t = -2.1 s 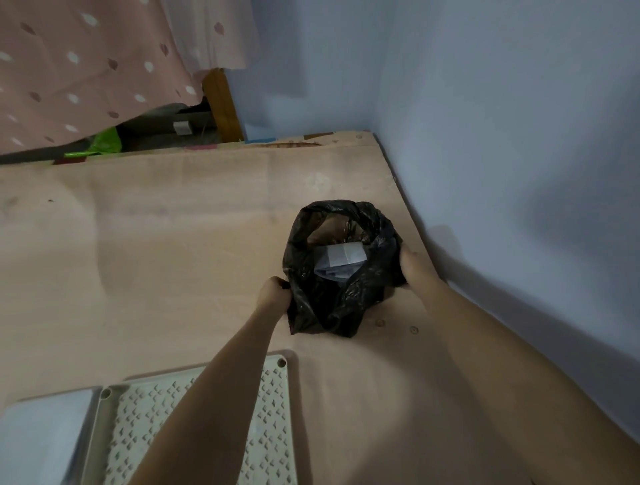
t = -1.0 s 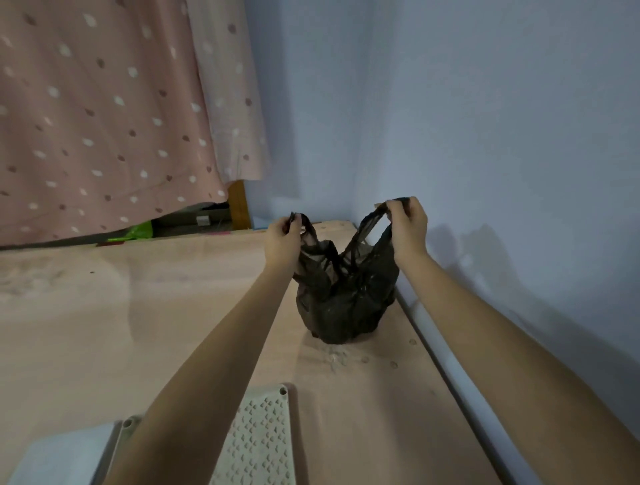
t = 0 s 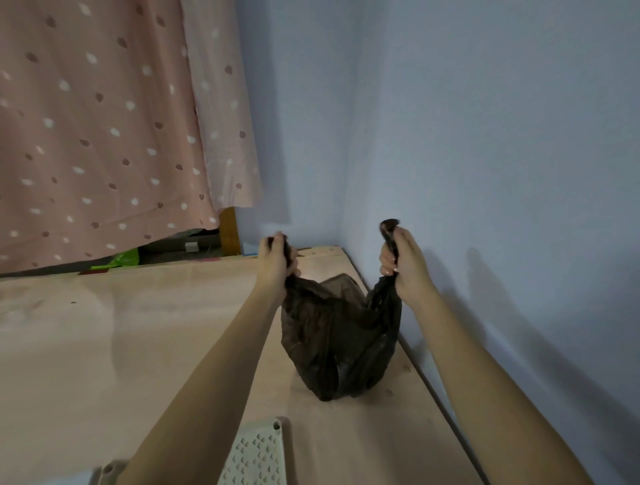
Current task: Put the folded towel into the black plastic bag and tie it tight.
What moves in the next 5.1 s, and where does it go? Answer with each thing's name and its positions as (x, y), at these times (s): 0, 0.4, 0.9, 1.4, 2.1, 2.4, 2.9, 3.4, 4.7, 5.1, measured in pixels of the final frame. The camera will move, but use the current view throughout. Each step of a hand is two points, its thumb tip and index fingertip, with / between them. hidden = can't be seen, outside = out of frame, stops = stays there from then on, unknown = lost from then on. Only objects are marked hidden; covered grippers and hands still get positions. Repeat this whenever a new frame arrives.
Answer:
black plastic bag: (339, 338) (343, 354) (347, 360) (347, 366) (348, 359) (348, 358) (347, 360) (343, 345) (344, 363) (342, 356)
left hand: (280, 233)/(287, 241) (329, 264)/(341, 267) (348, 274)/(347, 280) (330, 271)/(335, 282) (355, 290)/(356, 292) (346, 293)/(331, 279) (335, 279)/(344, 282) (311, 284)/(306, 287) (268, 338)/(266, 342) (278, 334)/(275, 345)
right hand: (394, 231)/(389, 238) (343, 259)/(340, 266) (345, 276)/(334, 275) (349, 267)/(341, 275) (360, 269)/(351, 276) (352, 274)/(343, 279) (355, 280)/(346, 283) (378, 289)/(372, 291) (430, 340)/(426, 345) (426, 340)/(423, 344)

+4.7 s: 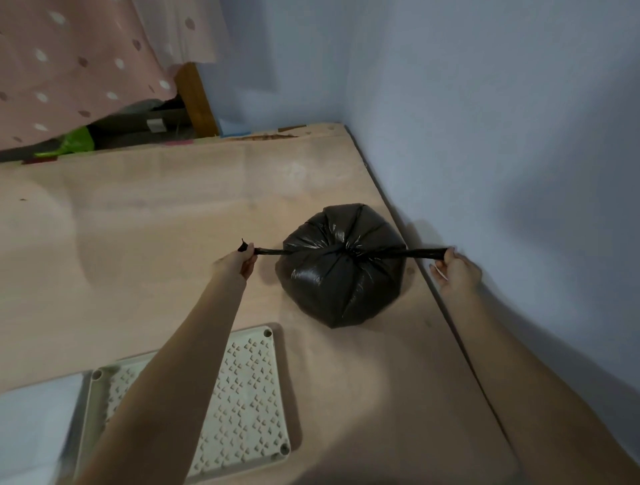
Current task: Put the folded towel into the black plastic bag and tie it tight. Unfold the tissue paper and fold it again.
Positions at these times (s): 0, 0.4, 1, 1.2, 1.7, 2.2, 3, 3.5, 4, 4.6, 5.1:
black plastic bag: (342, 265) (340, 257) (341, 246) stops
white and grey tissue sheet: (36, 430) (36, 430) (36, 430) (36, 430) (36, 430) (36, 430) (36, 430) outside outside outside outside
left hand: (252, 245)/(250, 250) (263, 241)/(262, 252) (239, 295)/(248, 296) (239, 304)/(246, 306) (193, 358)/(202, 356) outside outside outside outside outside outside
right hand: (446, 248)/(440, 252) (442, 248)/(436, 250) (372, 262)/(372, 266) (314, 260)/(318, 275) (250, 340)/(261, 348) (130, 469)/(154, 448) outside (30, 446)/(65, 417) (28, 425)/(75, 407) outside outside

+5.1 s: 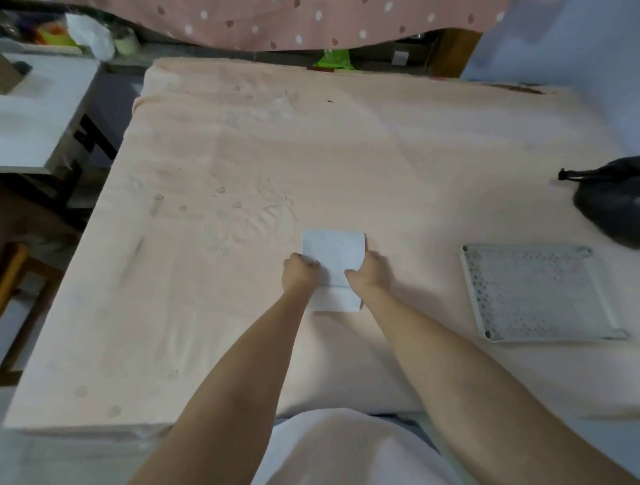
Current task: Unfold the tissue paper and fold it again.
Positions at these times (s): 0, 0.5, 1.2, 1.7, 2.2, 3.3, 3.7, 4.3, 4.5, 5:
white and grey tissue sheet: (333, 269) (334, 270) (336, 271) (336, 262) (337, 229) (337, 242) (338, 261) (338, 276) (336, 276) (332, 269)
left hand: (314, 262)/(300, 263) (309, 267)/(293, 262) (311, 251)/(310, 268) (295, 249)/(308, 255) (325, 223)/(330, 212) (327, 270)/(327, 248) (312, 339)/(329, 315) (314, 316)/(317, 293) (319, 279)/(309, 262) (319, 249)/(305, 246)
right hand: (349, 270)/(367, 258) (350, 272)/(368, 264) (356, 266)/(362, 270) (372, 225)/(359, 228) (359, 226)/(348, 228) (337, 268)/(351, 259) (355, 333)/(357, 308) (365, 316)/(366, 294) (355, 283)/(362, 257) (353, 256)/(364, 254)

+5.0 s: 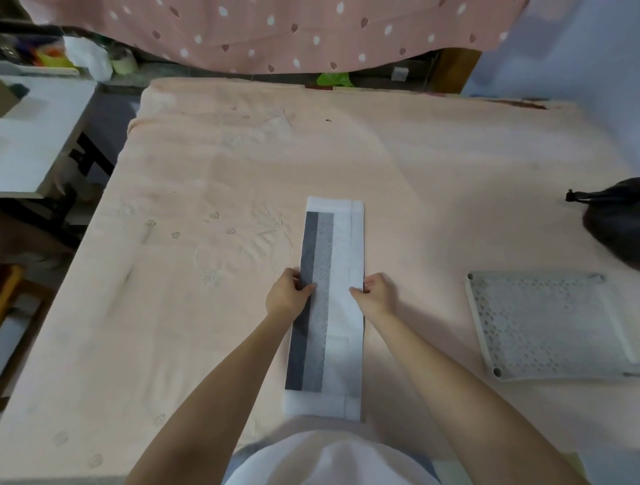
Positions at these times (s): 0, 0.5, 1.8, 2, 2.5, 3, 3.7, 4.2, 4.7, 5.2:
white and grey tissue sheet: (329, 302) (314, 280) (314, 283) (314, 280) (334, 279) (369, 281) stops
left hand: (315, 282)/(301, 278) (293, 264)/(277, 258) (315, 244)/(306, 235) (296, 240)/(301, 230) (359, 208)/(359, 194) (433, 228)/(435, 230) (392, 267)/(388, 242) (388, 230)/(376, 209) (335, 238)/(325, 229) (311, 271)/(285, 266)
right hand: (351, 289)/(363, 288) (343, 268)/(347, 262) (298, 294)/(305, 282) (301, 290)/(306, 289) (372, 272)/(375, 269) (451, 289)/(449, 294) (394, 299)/(400, 277) (397, 230)/(403, 212) (383, 261)/(387, 248) (289, 324)/(310, 302)

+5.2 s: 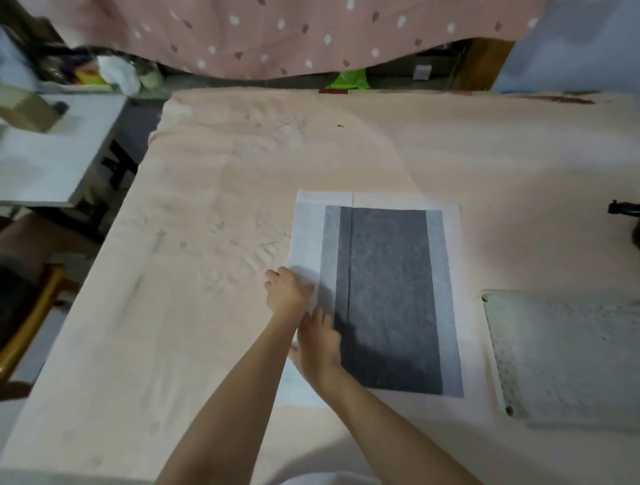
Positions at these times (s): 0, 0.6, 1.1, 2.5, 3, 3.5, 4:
white and grey tissue sheet: (370, 298) (370, 301) (372, 302) (290, 290) (298, 292) (307, 295) (308, 299)
left hand: (310, 283)/(285, 277) (292, 287)/(279, 280) (311, 262)/(310, 272) (178, 274)/(178, 270) (247, 332)/(246, 302) (238, 336)/(221, 309) (280, 384)/(266, 344)
right hand: (284, 337)/(308, 315) (306, 329)/(311, 332) (286, 325)/(314, 313) (161, 339)/(168, 331) (268, 345)/(280, 316) (338, 379)/(345, 349) (343, 402)/(359, 351)

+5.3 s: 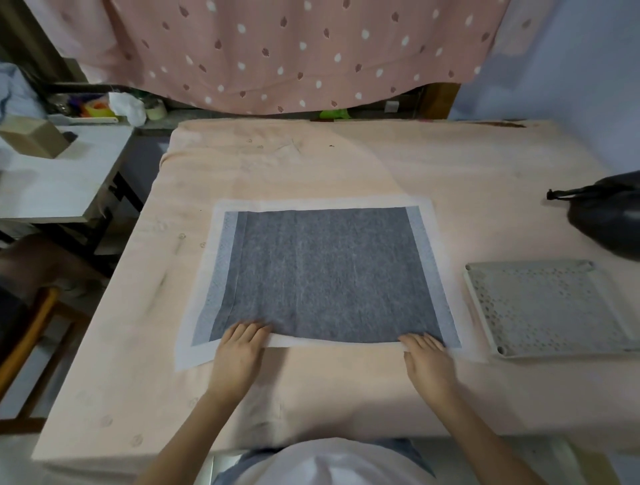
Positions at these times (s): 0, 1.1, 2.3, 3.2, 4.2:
white and grey tissue sheet: (325, 275) (339, 185) (327, 295) stops
left hand: (257, 342)/(266, 331) (226, 132)/(214, 150) (314, 312)/(308, 294) (291, 331)/(279, 312) (320, 394)/(319, 359)
right hand: (412, 358)/(402, 345) (496, 137)/(481, 165) (359, 300)/(365, 283) (373, 317)/(381, 292) (347, 375)/(337, 349)

